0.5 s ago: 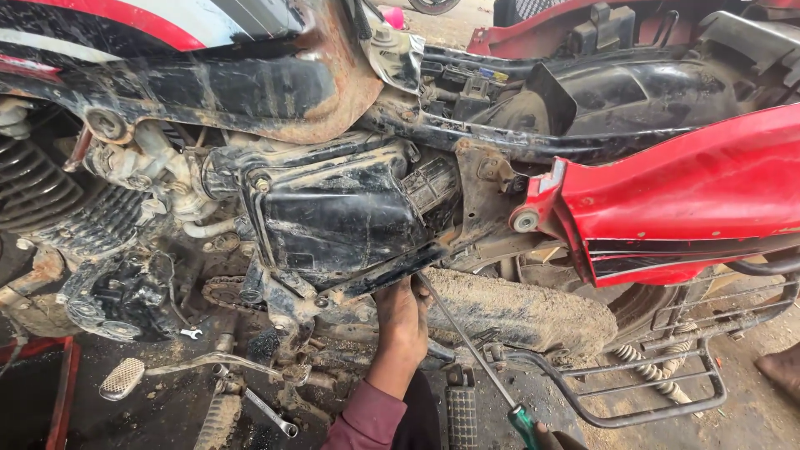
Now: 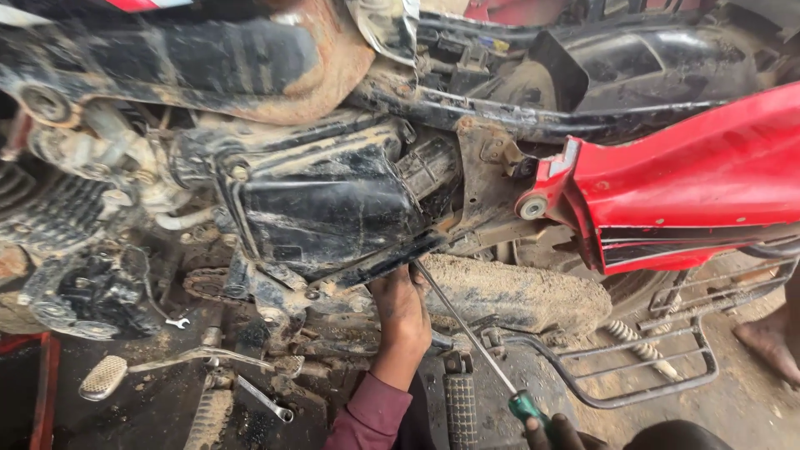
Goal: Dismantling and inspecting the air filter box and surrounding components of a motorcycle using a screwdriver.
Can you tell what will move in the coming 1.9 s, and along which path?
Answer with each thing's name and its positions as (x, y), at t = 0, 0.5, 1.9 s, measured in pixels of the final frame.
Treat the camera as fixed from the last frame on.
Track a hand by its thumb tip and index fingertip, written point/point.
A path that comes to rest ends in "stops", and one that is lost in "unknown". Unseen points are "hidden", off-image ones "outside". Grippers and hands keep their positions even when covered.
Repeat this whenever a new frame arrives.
long screwdriver with green handle: hidden (516, 376) (459, 409)
left hand: (407, 258)/(414, 267) (403, 285)/(396, 274) outside/(521, 406)

